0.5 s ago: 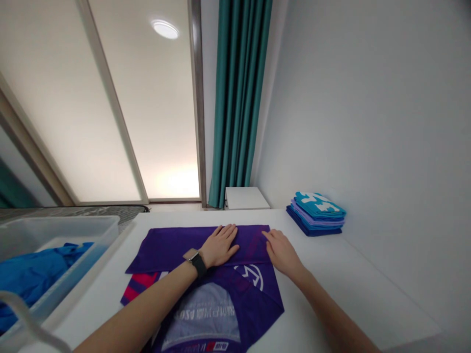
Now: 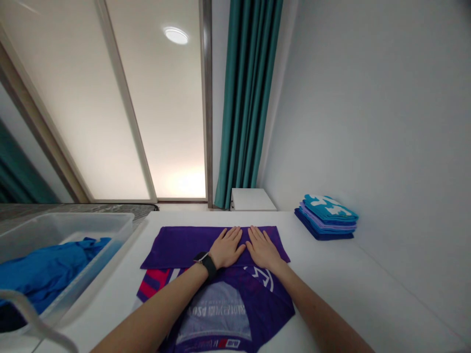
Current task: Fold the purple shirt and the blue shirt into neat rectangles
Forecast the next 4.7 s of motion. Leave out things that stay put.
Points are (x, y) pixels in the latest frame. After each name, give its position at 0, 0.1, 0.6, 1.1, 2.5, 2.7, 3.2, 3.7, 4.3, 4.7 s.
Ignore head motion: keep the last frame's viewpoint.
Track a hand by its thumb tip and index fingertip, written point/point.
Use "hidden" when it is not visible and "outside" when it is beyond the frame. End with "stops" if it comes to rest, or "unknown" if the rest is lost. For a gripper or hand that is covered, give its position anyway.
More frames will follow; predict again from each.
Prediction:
left hand: (244, 245)/(243, 232) (239, 244)/(238, 232) (201, 241)/(202, 228) (196, 241)/(197, 228) (199, 248)/(199, 233) (198, 249)/(197, 234) (181, 242)/(178, 230) (192, 248)/(192, 234) stops
right hand: (248, 243)/(249, 230) (248, 242)/(250, 229) (249, 242)/(252, 230) (260, 238)/(267, 228) (247, 242)/(253, 229) (241, 247)/(246, 233) (242, 249)/(248, 234) (205, 247)/(208, 232) (222, 243)/(227, 230) (249, 240)/(253, 228)

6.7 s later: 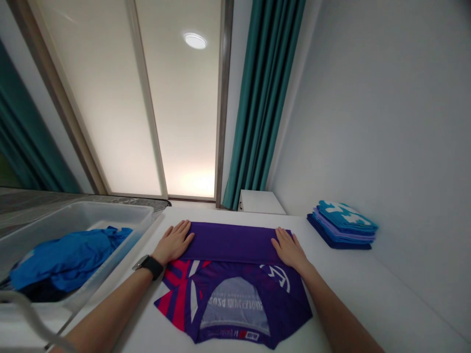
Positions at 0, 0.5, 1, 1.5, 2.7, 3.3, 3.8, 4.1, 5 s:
purple shirt: (235, 268) (235, 268) (234, 265) (235, 265) (238, 262) (235, 244) (235, 230) (234, 232) (231, 246)
left hand: (192, 235)/(192, 224) (185, 225)/(187, 220) (200, 223)/(202, 223) (195, 225)/(196, 225) (191, 220)/(185, 223) (190, 207)/(189, 208) (185, 199)/(186, 200) (180, 205)/(179, 207) (169, 246)/(171, 247)
right hand: (273, 240)/(277, 230) (283, 235)/(281, 227) (270, 229)/(266, 229) (275, 231)/(275, 229) (285, 231)/(286, 233) (280, 215)/(280, 214) (287, 210)/(286, 209) (290, 218)/(289, 217) (291, 255)/(286, 255)

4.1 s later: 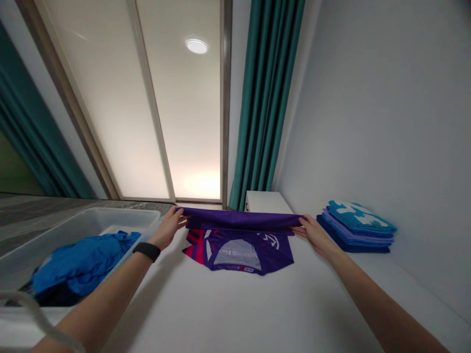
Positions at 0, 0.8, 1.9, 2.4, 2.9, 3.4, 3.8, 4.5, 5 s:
purple shirt: (239, 236) (237, 250) stops
left hand: (185, 209)/(184, 211) (176, 250)/(178, 251) (178, 256)/(186, 257) (178, 257)/(185, 258) (210, 270)/(215, 266) (208, 261)/(208, 268) (209, 268)/(212, 268) (208, 273)/(213, 271) (214, 284)/(227, 268)
right hand: (298, 220)/(297, 219) (301, 259)/(296, 259) (302, 267)/(297, 273) (299, 267)/(292, 271) (269, 273)/(265, 273) (273, 265)/(270, 274) (267, 272)/(265, 274) (267, 281)/(263, 282) (267, 267)/(260, 262)

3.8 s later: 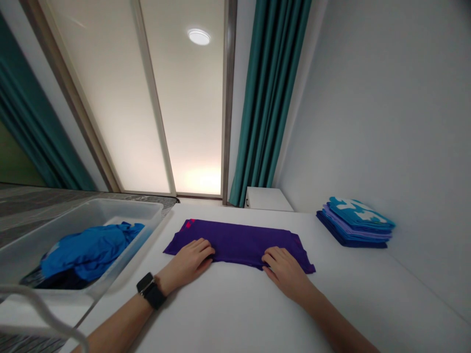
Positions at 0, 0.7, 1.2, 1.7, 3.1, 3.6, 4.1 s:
left hand: (211, 259)/(214, 259) (210, 262)/(215, 261) (216, 273)/(229, 258) (216, 276)/(229, 257) (191, 239)/(189, 243) (188, 237)/(189, 241) (206, 262)/(207, 243)
right hand: (267, 264)/(265, 265) (267, 271)/(263, 273) (267, 258)/(261, 254) (234, 248)/(240, 232) (195, 269)/(200, 245) (198, 267)/(201, 245) (217, 254)/(219, 238)

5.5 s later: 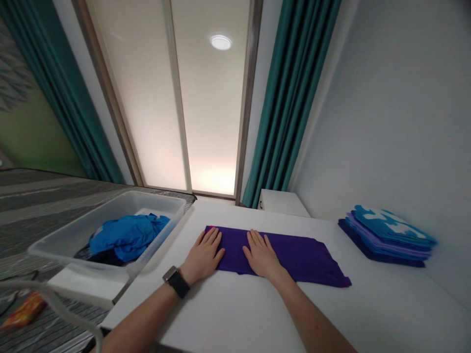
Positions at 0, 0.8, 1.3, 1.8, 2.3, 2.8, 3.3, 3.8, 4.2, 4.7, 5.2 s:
purple shirt: (271, 255) (271, 256) (263, 249) stops
left hand: (224, 249)/(224, 234) (219, 240)/(219, 227) (236, 248)/(236, 232) (230, 245)/(229, 229) (256, 250)/(254, 234) (213, 236)/(212, 223) (226, 238)/(224, 226) (264, 252)/(261, 236) (256, 251)/(256, 234) (256, 250)/(256, 234) (275, 257)/(277, 249)
right hand: (245, 246)/(249, 233) (245, 245)/(249, 232) (245, 245)/(249, 232) (265, 246)/(268, 234) stops

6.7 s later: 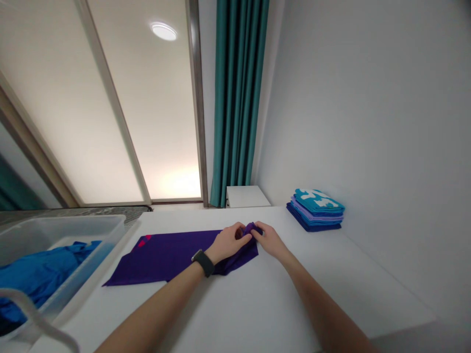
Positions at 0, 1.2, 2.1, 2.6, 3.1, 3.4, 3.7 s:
left hand: (251, 234)/(247, 234) (246, 245)/(251, 245) (240, 262)/(243, 246) (226, 257)/(227, 239) (191, 249)/(195, 234) (199, 247)/(202, 233) (218, 256)/(219, 239)
right hand: (252, 231)/(250, 233) (257, 220)/(253, 219) (253, 224)/(247, 224) (235, 245)/(236, 231) (238, 248)/(242, 232) (242, 247)/(246, 231) (244, 245)/(248, 231)

